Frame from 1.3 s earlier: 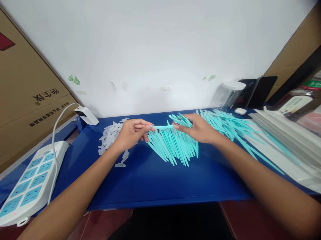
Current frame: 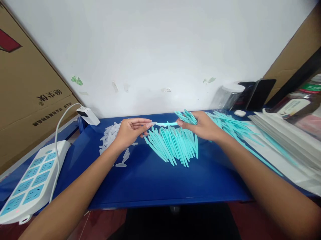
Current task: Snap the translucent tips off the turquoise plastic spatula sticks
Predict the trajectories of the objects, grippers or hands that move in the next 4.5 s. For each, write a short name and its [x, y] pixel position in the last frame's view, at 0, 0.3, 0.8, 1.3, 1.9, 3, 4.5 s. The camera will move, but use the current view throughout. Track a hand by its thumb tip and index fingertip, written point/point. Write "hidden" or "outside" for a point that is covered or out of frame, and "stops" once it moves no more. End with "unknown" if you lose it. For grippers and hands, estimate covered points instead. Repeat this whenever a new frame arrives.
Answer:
bunch of turquoise plastic sticks: [186, 119] [185, 120] [188, 117] [187, 119] [188, 118] [207, 108] [187, 120]
left hand: [152, 126]/[152, 122] [154, 128]/[153, 125] [148, 121]/[147, 118] [152, 122]/[152, 125] [151, 122]/[153, 124] [140, 122]/[141, 126] [153, 126]/[155, 127]
right hand: [178, 123]/[178, 125] [176, 124]/[176, 126] [178, 122]/[179, 123] [177, 123]/[177, 124] [178, 122]/[178, 123] [204, 111]/[207, 115] [179, 124]/[186, 131]

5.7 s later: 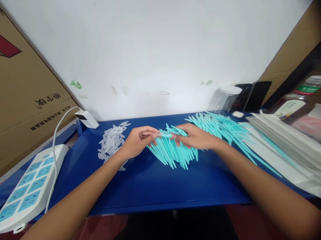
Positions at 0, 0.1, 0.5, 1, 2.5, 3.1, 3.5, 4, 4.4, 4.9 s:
bunch of turquoise plastic sticks: [178, 132] [178, 131] [178, 131] [178, 130] [185, 121] [183, 126] [177, 134] [175, 136] [176, 136] [173, 140]
translucent plastic tip: hidden hidden hidden hidden [144, 138] [145, 127] [161, 132] [163, 134] [163, 133] [165, 139]
left hand: [159, 135]/[160, 134] [158, 134]/[160, 131] [160, 136]/[162, 135] [158, 133]/[160, 132] [143, 134]/[142, 133] [147, 128]/[145, 128] [159, 134]/[159, 131] [160, 135]/[161, 133] [159, 134]/[160, 133] [166, 140]/[165, 140]
right hand: [171, 138]/[179, 144] [171, 138]/[179, 144] [171, 138]/[179, 143] [172, 136]/[180, 143] [177, 124]/[186, 132] [175, 130]/[186, 138] [170, 141]/[182, 149] [170, 145]/[180, 152] [171, 145]/[182, 152] [168, 150]/[179, 155]

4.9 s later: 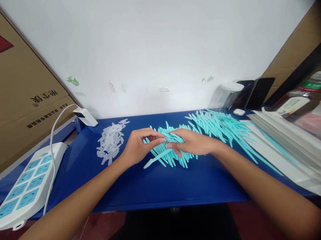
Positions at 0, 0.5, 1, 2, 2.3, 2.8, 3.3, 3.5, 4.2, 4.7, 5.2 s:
bunch of turquoise plastic sticks: [172, 138] [175, 133] [173, 136] [178, 130] [179, 129] [181, 127] [180, 128] [178, 132] [173, 137] [173, 137] [171, 140]
translucent plastic tip: [164, 137] [156, 130] [160, 135] [153, 130] [155, 132] hidden hidden hidden hidden hidden hidden
translucent plastic tip: [131, 145] [131, 145] [131, 145] [131, 145] [131, 145] [131, 145] [139, 134] [149, 129] [160, 134] [160, 134] [163, 139]
left hand: [164, 139]/[164, 139] [156, 130]/[154, 130] [160, 136]/[160, 136] [154, 131]/[153, 131] [156, 133]/[154, 134] [142, 133]/[140, 134] [142, 135]/[137, 137] [149, 128]/[148, 129] [158, 134]/[158, 133] [159, 134]/[158, 133] [165, 141]/[164, 141]
right hand: [167, 149]/[178, 153] [169, 142]/[181, 148] [169, 147]/[181, 151] [171, 136]/[182, 145] [171, 136]/[182, 144] [173, 135]/[171, 132] [172, 137]/[170, 134] [171, 141]/[168, 139] [167, 149]/[171, 152] [167, 149]/[173, 152] [164, 151]/[172, 153]

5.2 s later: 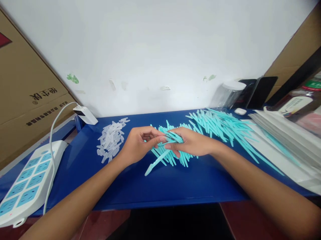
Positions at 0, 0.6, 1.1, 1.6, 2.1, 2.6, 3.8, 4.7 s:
bunch of turquoise plastic sticks: [173, 138] [175, 133] [173, 134] [171, 133] [171, 133] [168, 139] [165, 139] [169, 145]
translucent plastic tip: [165, 137] [156, 129] [157, 130] hidden hidden hidden hidden hidden
left hand: [167, 139]/[166, 139] [156, 128]/[154, 129] [159, 131]/[155, 132] [155, 130]/[156, 133] [165, 148]/[162, 131] [151, 139]/[151, 142] [158, 138]/[157, 138] [159, 130]/[147, 142]
right hand: [165, 150]/[173, 152] [167, 141]/[172, 143] [168, 141]/[163, 133] [166, 142]/[175, 143] [168, 140]/[175, 145] [162, 146]/[171, 148] [162, 150]/[170, 153] [159, 153]/[164, 160]

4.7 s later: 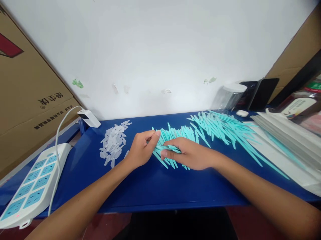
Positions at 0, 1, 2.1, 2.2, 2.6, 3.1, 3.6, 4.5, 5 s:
bunch of turquoise plastic sticks: [171, 148] [218, 113] [170, 154] [170, 152] [166, 138] [170, 130] [178, 121] stops
handful of translucent plastic tips: hidden hidden hidden hidden hidden hidden hidden [127, 126] [135, 126]
left hand: [160, 132]/[148, 145] [151, 126]/[147, 130] [174, 153]/[168, 152] [172, 149]/[166, 151] [158, 132]/[149, 143] [146, 122]/[146, 128] [130, 144]/[126, 137] [133, 125]/[129, 126] [140, 116]/[139, 127]
right hand: [160, 156]/[166, 162] [214, 116]/[220, 121] [166, 159]/[155, 132] [163, 159]/[155, 135] [165, 141]/[176, 145] [170, 130]/[182, 136] [177, 121]/[188, 128] stops

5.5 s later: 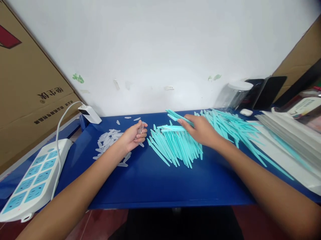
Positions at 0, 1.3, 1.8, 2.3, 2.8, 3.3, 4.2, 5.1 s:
bunch of turquoise plastic sticks: [180, 121] [181, 121] [182, 119] [181, 119] [181, 120] [178, 123] [184, 117] [182, 120]
handful of translucent plastic tips: [140, 130] [150, 128] [151, 126] [153, 126] [155, 129] [155, 130] [148, 134] [153, 129]
left hand: [144, 122]/[146, 125] [157, 127]/[154, 133] [156, 124]/[157, 132] [157, 125]/[158, 123] [158, 128]/[160, 126] [162, 131]/[162, 132] [156, 128]/[157, 132] [158, 127]/[157, 134]
right hand: [179, 121]/[190, 129] [180, 120]/[191, 128] [181, 118]/[193, 126] [181, 118]/[192, 126] [180, 119]/[191, 127] [177, 122]/[189, 129] [183, 114]/[195, 124] [180, 118]/[194, 126]

